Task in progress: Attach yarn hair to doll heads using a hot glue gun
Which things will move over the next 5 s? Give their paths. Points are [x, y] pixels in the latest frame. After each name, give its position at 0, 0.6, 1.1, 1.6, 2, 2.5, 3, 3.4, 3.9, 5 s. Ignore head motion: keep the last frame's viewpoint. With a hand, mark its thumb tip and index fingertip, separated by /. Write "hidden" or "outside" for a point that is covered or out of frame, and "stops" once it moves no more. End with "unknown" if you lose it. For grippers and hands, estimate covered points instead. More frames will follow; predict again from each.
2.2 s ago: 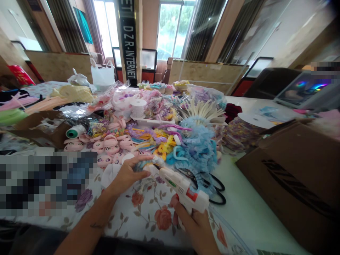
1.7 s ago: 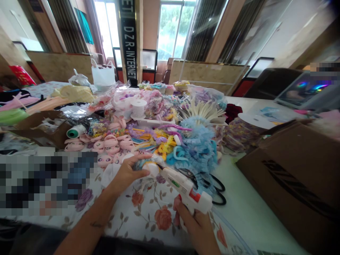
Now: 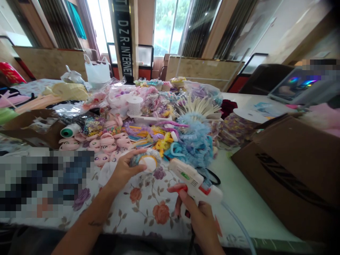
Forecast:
white hot glue gun: [194, 184] [203, 176] [201, 191] [197, 191] [199, 189] [199, 189] [195, 189] [196, 191] [193, 191] [189, 190]
round doll head with white base: [148, 164] [156, 178] [155, 176] [155, 175] [156, 177] [155, 175] stops
left hand: [149, 166]/[146, 151] [153, 179]/[156, 159] [154, 177]/[156, 166] [154, 177]/[158, 161] [154, 177]/[151, 158] [155, 176]/[157, 160] [153, 175]/[155, 154] [154, 175]/[159, 164] stops
right hand: [179, 188]/[173, 191] [187, 180]/[183, 179] [189, 198]/[185, 198] [185, 199]/[183, 200] [187, 197]/[183, 197] [186, 197]/[182, 198] [181, 197]/[180, 198] [184, 200]/[182, 200] [180, 199]/[179, 202] [179, 199]/[182, 216]

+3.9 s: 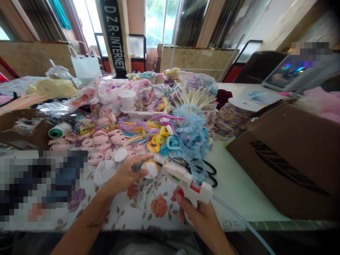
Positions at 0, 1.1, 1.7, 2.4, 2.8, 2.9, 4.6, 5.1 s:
white hot glue gun: [188, 184] [185, 183] [187, 183] [187, 184] [186, 183] [187, 185] [238, 157] [238, 157]
round doll head with white base: [150, 169] [149, 169] [149, 169] [148, 167] [146, 164] [146, 163] [144, 164] [138, 155]
light blue ruffled yarn strip: [199, 171] [199, 171] [199, 171] [199, 171] [199, 171] [199, 171] [192, 177] [247, 146]
left hand: [149, 171]/[153, 155] [150, 171]/[154, 158] [149, 170]/[153, 156] [148, 169]/[150, 153] [146, 166]/[145, 150] [145, 164]/[144, 149] [145, 163]/[145, 149] [138, 155]/[135, 142]
right hand: [177, 192]/[176, 195] [175, 192]/[179, 208] [176, 192]/[179, 205] [176, 192]/[180, 205] [176, 192]/[174, 196] [176, 193]/[173, 197] [176, 154]/[177, 157] [278, 101]/[283, 108]

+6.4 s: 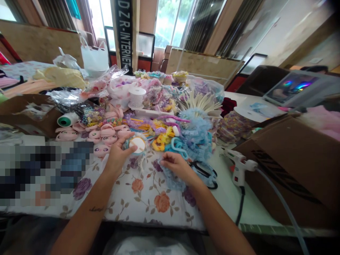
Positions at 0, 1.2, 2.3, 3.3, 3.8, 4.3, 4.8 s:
round doll head with white base: [137, 145] [153, 174] [154, 174] [157, 166] [157, 165] [156, 163] [156, 162]
light blue ruffled yarn strip: [177, 181] [168, 162] [167, 164] [175, 167] [174, 167] [171, 165] [175, 165]
left hand: [139, 145]/[134, 132] [152, 175]/[160, 162] [153, 174]/[153, 155] [157, 166]/[157, 155] [156, 165]/[156, 155] [156, 164]/[155, 154] [155, 162]/[153, 153]
right hand: [160, 161]/[162, 163] [156, 160]/[158, 163] [157, 162]/[158, 162] [163, 154]/[163, 153] [163, 153]/[163, 152] [161, 153]/[164, 154] [164, 152]/[165, 149]

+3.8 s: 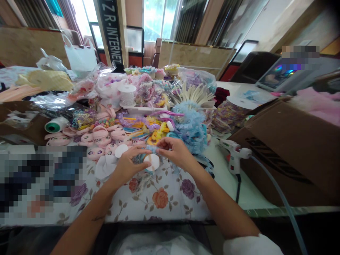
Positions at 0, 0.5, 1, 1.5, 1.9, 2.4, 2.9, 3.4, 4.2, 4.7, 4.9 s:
round doll head with white base: [151, 162] [151, 161] [151, 159] [151, 159] stops
light blue ruffled yarn strip: [169, 163] [166, 161] [170, 161] [169, 160] [166, 161] [165, 159] [166, 159] [165, 159] [159, 157] [160, 154] [161, 153]
left hand: [150, 162]/[151, 152] [150, 162]/[149, 152] [149, 159]/[147, 151] [149, 158]/[146, 150] stops
right hand: [156, 150]/[157, 149] [154, 150]/[158, 150] [157, 149]/[159, 146] [156, 148]/[158, 144] [157, 147]/[158, 144] [157, 146]/[158, 144] [157, 148]/[159, 145] [156, 147]/[158, 143] [165, 150]/[157, 148] [160, 153]/[155, 148] [162, 152]/[158, 147]

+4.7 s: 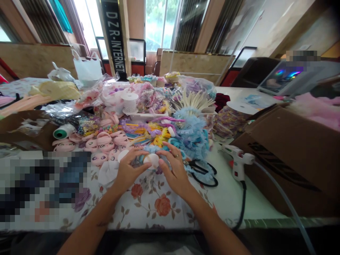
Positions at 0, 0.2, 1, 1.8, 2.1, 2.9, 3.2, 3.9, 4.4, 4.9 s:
light blue ruffled yarn strip: [161, 160] [162, 159] [163, 161] [161, 160] [161, 162] [164, 161] [163, 162] [166, 154] [168, 156] [166, 157]
left hand: [150, 163]/[148, 154] [150, 162]/[148, 154] [151, 162]/[148, 154] [151, 162]/[150, 154] [151, 162]/[150, 154] [150, 161]/[147, 153] [150, 161]/[147, 153] [152, 163]/[149, 154] [153, 165]/[156, 157] [152, 165]/[155, 158]
right hand: [161, 159]/[156, 154] [163, 158]/[159, 153] [160, 160]/[158, 152] [156, 162]/[153, 155] [156, 161]/[152, 154] [159, 160]/[157, 151] [155, 162]/[153, 151] [158, 159]/[166, 136] [158, 164]/[167, 142] [157, 165]/[163, 143]

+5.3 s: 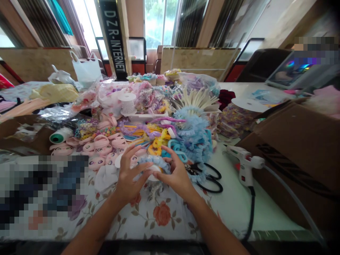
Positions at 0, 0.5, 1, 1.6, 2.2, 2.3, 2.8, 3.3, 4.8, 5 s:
round doll head with white base: [153, 172] [153, 173] [154, 169] [161, 163] [155, 167] stops
light blue ruffled yarn strip: [164, 165] [162, 167] [164, 164] [171, 160] [178, 183] stops
left hand: [148, 169]/[152, 164] [150, 171]/[153, 167] [132, 160]/[133, 162] [125, 156]/[129, 161] [137, 158]/[136, 157] [140, 159]/[143, 160] [149, 172]/[153, 169] [133, 166]/[137, 172] [125, 165]/[128, 178] [130, 177]/[130, 179]
right hand: [155, 172]/[161, 148] [153, 173]/[159, 149] [156, 169]/[163, 147] [163, 161]/[168, 145] [176, 155]/[174, 149] [179, 162]/[167, 159] [163, 177]/[154, 170] [165, 189]/[144, 175] [163, 172]/[160, 182] [174, 163]/[176, 166]

